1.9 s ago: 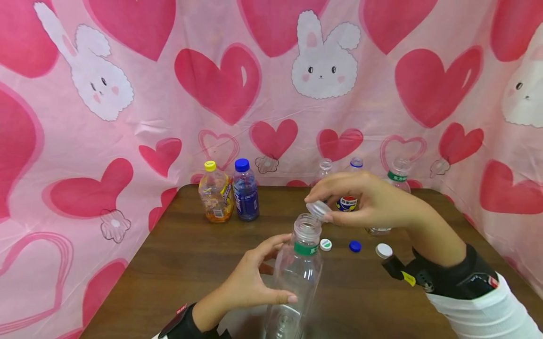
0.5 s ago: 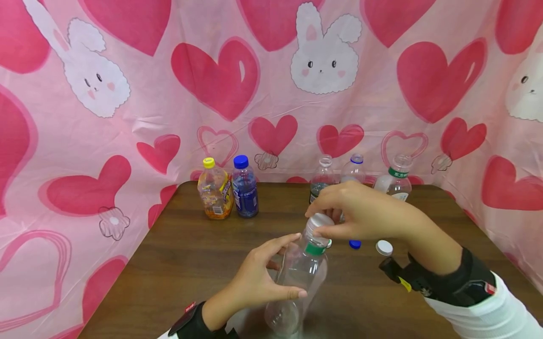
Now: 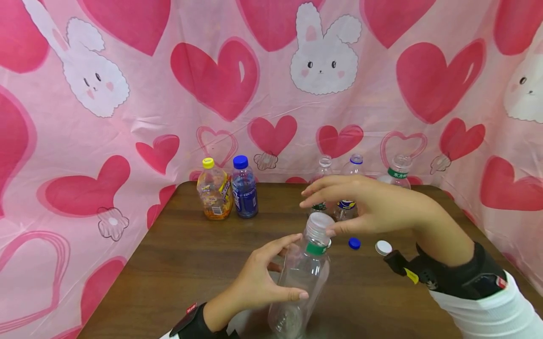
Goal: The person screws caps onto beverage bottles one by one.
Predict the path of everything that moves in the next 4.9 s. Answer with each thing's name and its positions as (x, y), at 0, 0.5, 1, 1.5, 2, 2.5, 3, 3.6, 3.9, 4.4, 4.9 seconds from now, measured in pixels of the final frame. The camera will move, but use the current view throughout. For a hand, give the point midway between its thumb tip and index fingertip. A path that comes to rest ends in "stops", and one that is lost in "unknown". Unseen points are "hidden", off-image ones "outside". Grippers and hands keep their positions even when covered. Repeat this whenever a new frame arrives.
clear square bottle with green neck band: (302, 281) (303, 283) (302, 283) (302, 282) (297, 270) (297, 270) (280, 224) (279, 191) (277, 190) (275, 184) (275, 185)
plain white cap: (321, 223) (323, 227) (321, 227) (319, 224) (312, 216) (312, 215) (283, 180) (279, 153) (277, 153) (274, 149) (274, 150)
left hand: (301, 265) (303, 268) (302, 269) (302, 267) (299, 257) (297, 254) (278, 214) (275, 180) stops
right hand: (310, 224) (313, 235) (314, 232) (311, 232) (303, 221) (300, 219) (301, 274) (293, 313) (291, 313) (289, 314) (289, 318)

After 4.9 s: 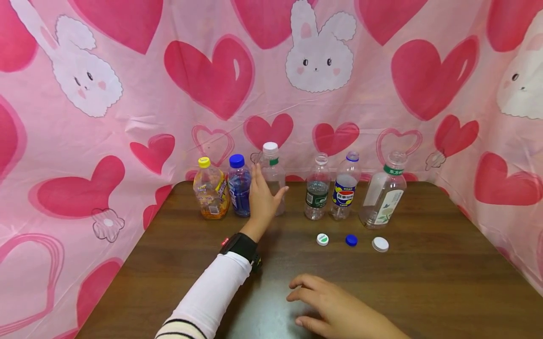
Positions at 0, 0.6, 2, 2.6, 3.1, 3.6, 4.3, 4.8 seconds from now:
water bottle with dark green label: (317, 188) (316, 189) (299, 212) (294, 261) (299, 295) (305, 308) (300, 296) (292, 292)
white cap with green logo: (322, 239) (322, 239) (322, 239) (322, 239) (323, 240) (322, 239) (319, 231) (304, 215)
left hand: (270, 175) (314, 182) (298, 202) (292, 251) (298, 283) (301, 294) (299, 286) (296, 277)
right hand: (288, 316) (292, 330) (301, 324) (317, 254) (319, 236) (317, 239) (314, 235) (298, 222)

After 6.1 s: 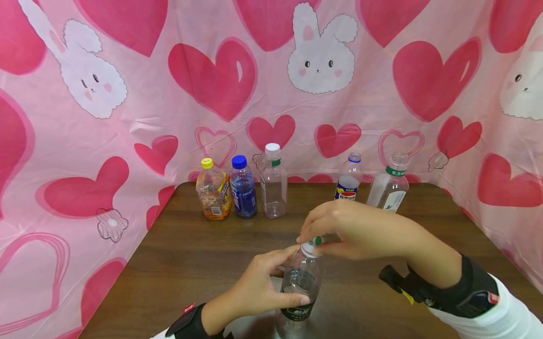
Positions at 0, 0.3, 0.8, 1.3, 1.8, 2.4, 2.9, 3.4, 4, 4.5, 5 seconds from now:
water bottle with dark green label: (300, 289) (299, 287) (299, 286) (299, 287) (297, 280) (295, 279) (292, 271) (302, 236) (306, 195) (307, 188) (307, 185)
white cap with green logo: (311, 247) (311, 241) (314, 241) (315, 242) (311, 231) (310, 230) (310, 224) (311, 194) (308, 163) (309, 158) (307, 155)
left hand: (303, 274) (305, 272) (304, 273) (304, 270) (303, 261) (301, 259) (302, 252) (306, 223) (305, 184) (304, 177) (301, 176)
right hand: (305, 254) (301, 248) (303, 248) (307, 247) (302, 235) (304, 233) (303, 229) (313, 227) (300, 296) (297, 310) (297, 309)

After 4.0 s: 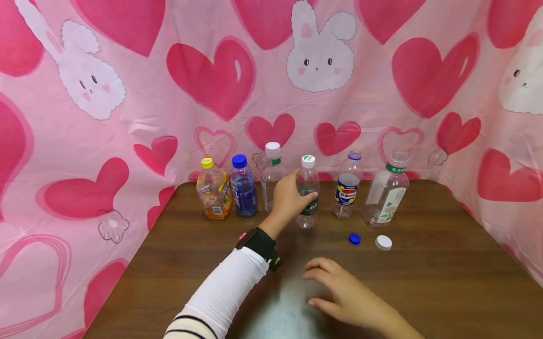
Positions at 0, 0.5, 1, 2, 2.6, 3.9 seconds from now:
Pepsi bottle with blue and yellow label: (347, 186) (347, 186) (347, 186) (347, 186) (347, 186) (327, 213)
left hand: (306, 182) (304, 175) (302, 174) (344, 198) (347, 180) (330, 210)
right hand: (302, 294) (299, 308) (300, 306) (306, 318) (303, 319) (334, 292)

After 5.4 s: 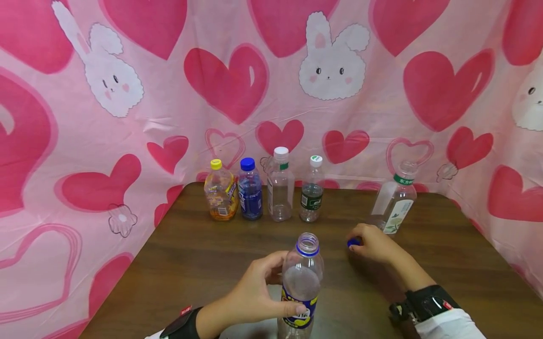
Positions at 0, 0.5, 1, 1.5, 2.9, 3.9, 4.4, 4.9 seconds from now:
blue cap: (353, 244) (335, 218) (325, 229) (328, 242) (330, 233) (331, 233) (332, 240) (334, 237)
left hand: (300, 287) (302, 280) (301, 277) (306, 279) (312, 276) stops
right hand: (347, 246) (333, 222) (321, 238) (325, 250) (321, 240) (320, 241) (332, 252) (327, 247)

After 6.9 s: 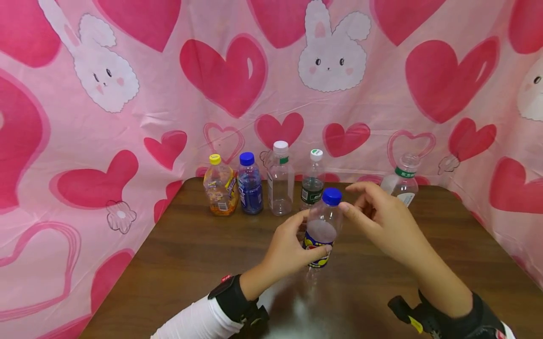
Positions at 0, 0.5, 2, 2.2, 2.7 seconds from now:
Pepsi bottle with blue and yellow label: (321, 234) (337, 202) (343, 184) stops
blue cap: (332, 196) (346, 171) (348, 156) stops
left hand: (323, 230) (338, 197) (339, 180) (352, 186) (385, 194)
right hand: (339, 206) (323, 301) (312, 330) (312, 330) (316, 332)

